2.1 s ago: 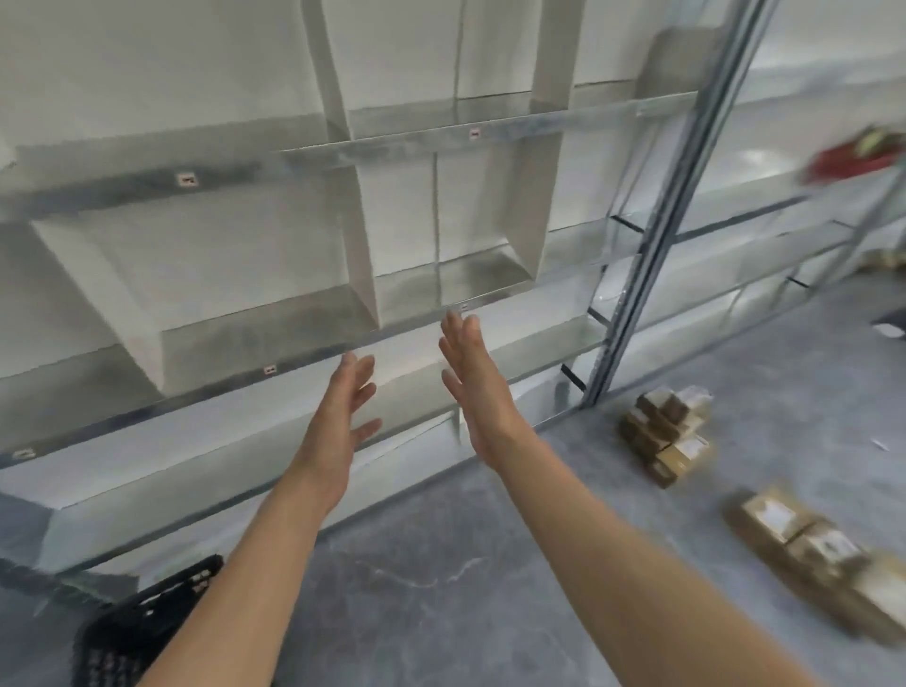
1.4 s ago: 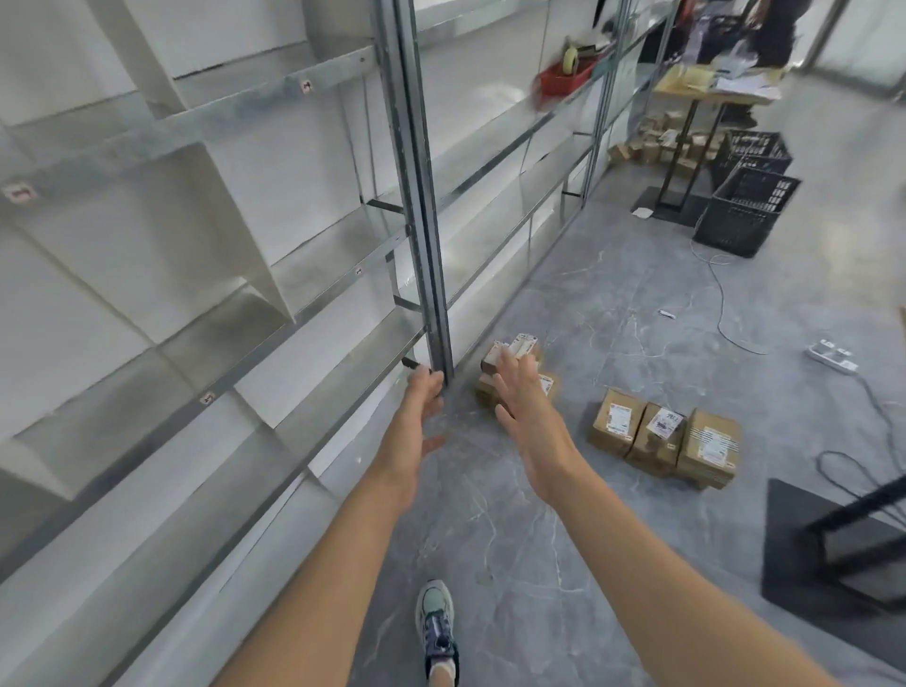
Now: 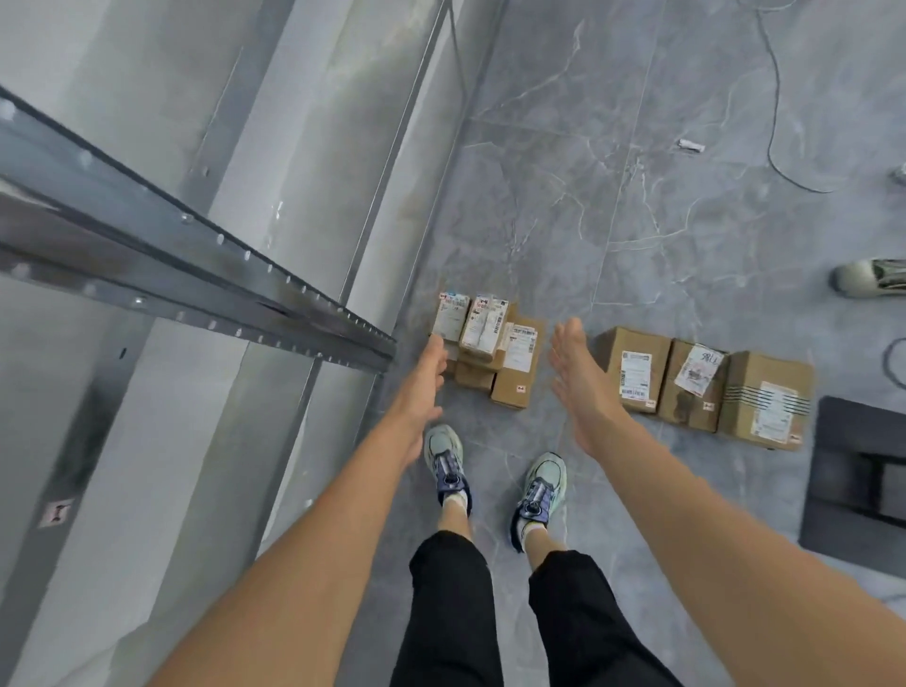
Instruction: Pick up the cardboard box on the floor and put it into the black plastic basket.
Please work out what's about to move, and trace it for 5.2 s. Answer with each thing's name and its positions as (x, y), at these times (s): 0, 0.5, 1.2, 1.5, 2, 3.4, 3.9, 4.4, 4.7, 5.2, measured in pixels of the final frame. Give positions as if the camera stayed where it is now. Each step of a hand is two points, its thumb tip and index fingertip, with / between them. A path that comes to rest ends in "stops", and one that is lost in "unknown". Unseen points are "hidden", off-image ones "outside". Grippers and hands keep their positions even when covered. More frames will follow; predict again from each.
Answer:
small taped cardboard box with white label marked 2-4: (484, 327) (484, 327) (480, 311) (460, 248) (250, 53) hidden outside outside outside outside
left hand: (439, 335)/(447, 349) (461, 291)/(465, 300) (454, 286)/(472, 294) (428, 231)/(457, 234) (98, 66)/(205, 14) unknown
right hand: (574, 318)/(558, 331) (519, 297)/(510, 310) (497, 289)/(477, 293) (486, 226)/(451, 231) outside unknown

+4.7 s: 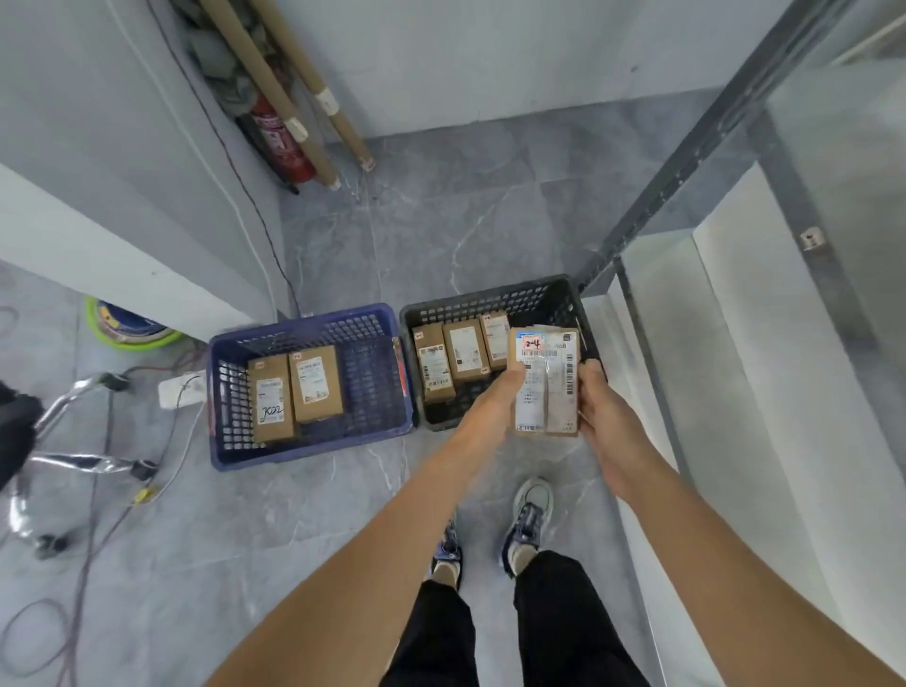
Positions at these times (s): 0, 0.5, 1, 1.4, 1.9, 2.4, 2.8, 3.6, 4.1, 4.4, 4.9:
small taped cardboard box with white label marked 2-4: (545, 381) (533, 339) (516, 358) (514, 360) (531, 313) (524, 322) (527, 324) (527, 324) (527, 324) (527, 324) hidden
left hand: (521, 366)/(534, 368) (517, 328)/(523, 343) (507, 346)/(512, 357) (509, 345)/(512, 361) (528, 305)/(521, 318) (532, 319)/(523, 329) (526, 314)/(522, 322) (578, 43)/(562, 82) outside unknown
right hand: (590, 364)/(551, 366) (552, 328)/(535, 333) (530, 344)/(514, 353) (528, 344)/(513, 354) (547, 301)/(532, 310) (537, 306)/(523, 320) (538, 299)/(525, 312) (664, 57)/(636, 68) outside unknown

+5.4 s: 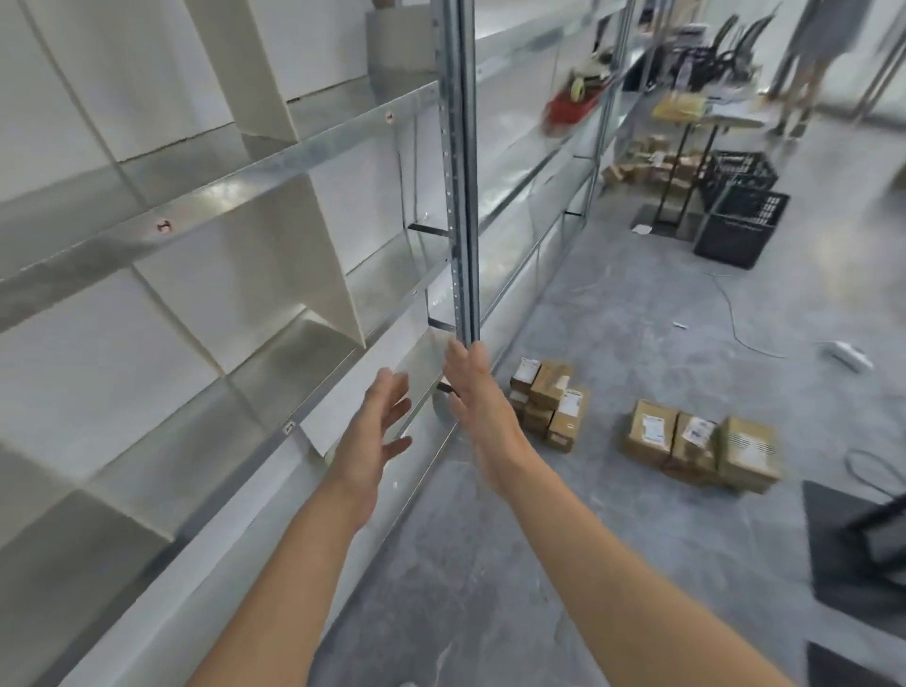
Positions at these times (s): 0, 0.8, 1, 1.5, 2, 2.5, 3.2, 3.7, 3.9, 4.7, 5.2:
small cardboard box with white and blue label: (525, 374) (525, 374) (525, 374) (525, 374) (525, 374) (527, 373) (527, 382) (532, 335) (543, 299) (537, 176) (435, 208)
left hand: (386, 367)/(409, 369) (470, 283)/(478, 299) (490, 274)/(496, 292) (525, 276)/(524, 294) (529, 319)/(529, 332) (526, 341)/(528, 352) (522, 350)/(530, 362) (526, 307)/(539, 311) (535, 271)/(549, 271) (528, 148)/(540, 149) (427, 183)/(440, 179)
right hand: (467, 342)/(446, 339) (527, 273)/(524, 296) (542, 262)/(538, 291) (568, 273)/(561, 296) (550, 323)/(543, 337) (543, 346)/(532, 356) (539, 356)/(527, 359) (551, 308)/(537, 315) (564, 272)/(547, 277) (572, 136)/(543, 147) (470, 160)/(441, 176)

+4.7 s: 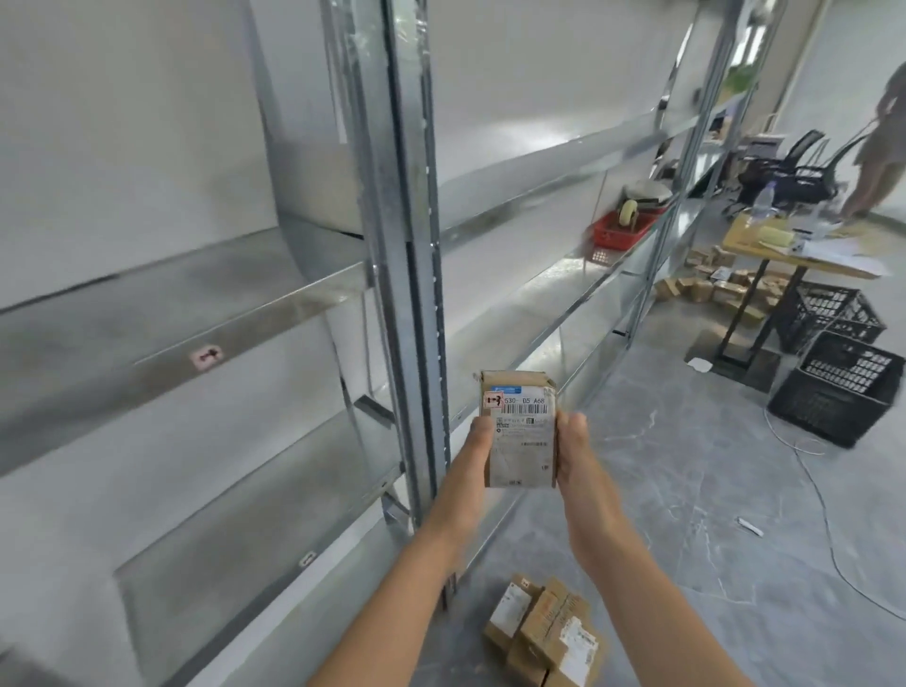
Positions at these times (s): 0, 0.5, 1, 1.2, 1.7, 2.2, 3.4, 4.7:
small cardboard box with white and blue label: (518, 429) (226, 590) outside hidden hidden hidden hidden outside
left hand: (489, 417)/(517, 410) (102, 656)/(188, 595) unknown
right hand: (578, 410)/(524, 405) (273, 554)/(191, 586) unknown

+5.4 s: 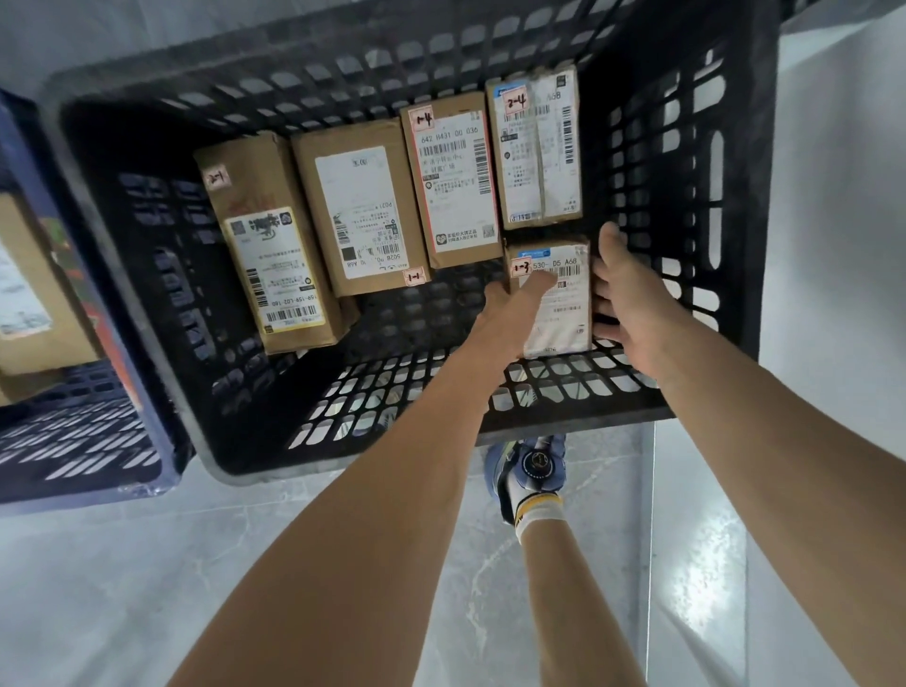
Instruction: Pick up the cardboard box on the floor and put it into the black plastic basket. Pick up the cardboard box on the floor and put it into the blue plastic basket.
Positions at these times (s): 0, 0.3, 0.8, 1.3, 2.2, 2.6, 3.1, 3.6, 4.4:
small cardboard box with white and blue label: (551, 296) (551, 295) (545, 294) (538, 329) hidden hidden hidden hidden hidden
left hand: (552, 277)/(509, 286) (550, 278)/(535, 293) (542, 277)/(528, 289) (460, 154)/(470, 190) unknown
right hand: (605, 227)/(560, 266) (593, 220)/(551, 263) (587, 221)/(545, 258) (734, 51)/(638, 106) unknown

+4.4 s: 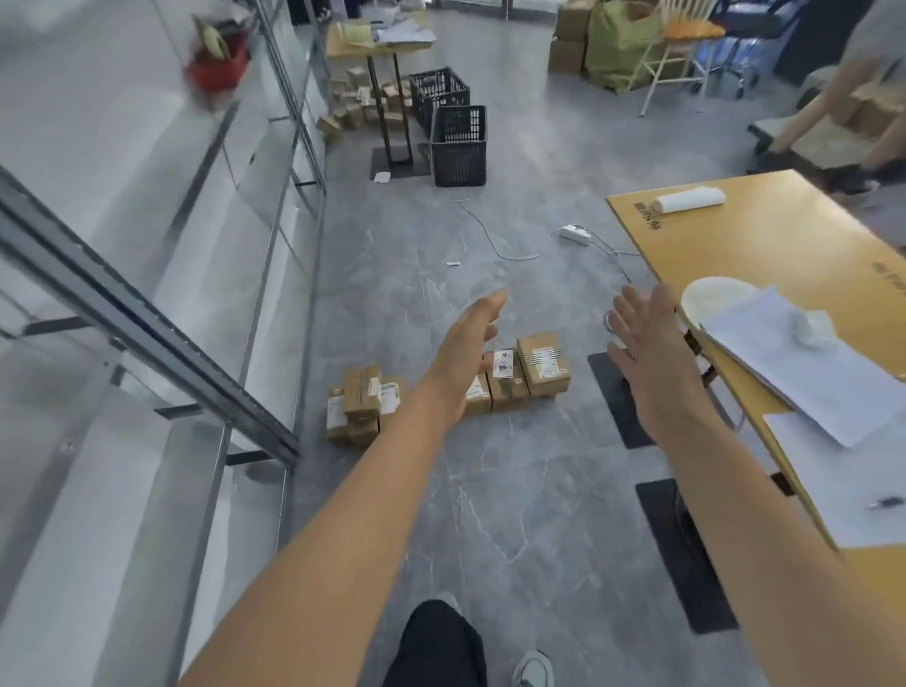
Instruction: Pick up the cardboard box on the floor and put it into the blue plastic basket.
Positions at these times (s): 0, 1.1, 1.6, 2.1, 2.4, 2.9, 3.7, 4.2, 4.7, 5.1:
larger cardboard box with green striped tape: (544, 364) (544, 364) (544, 364) (542, 363) (541, 362) (526, 296) (551, 89) (651, 20) outside outside
left hand: (503, 293)/(508, 293) (510, 259)/(511, 275) (527, 297)/(525, 313) (525, 336)/(520, 350) (524, 335)/(528, 345) (507, 270)/(517, 273) (517, 48)/(529, 46) outside (894, 33)/outside outside
right hand: (658, 286)/(623, 287) (576, 248)/(569, 269) (573, 294)/(568, 315) (561, 336)/(550, 351) (559, 337)/(546, 351) (552, 269)/(536, 283) (602, 74)/(572, 77) (709, 1)/(669, 12) outside outside

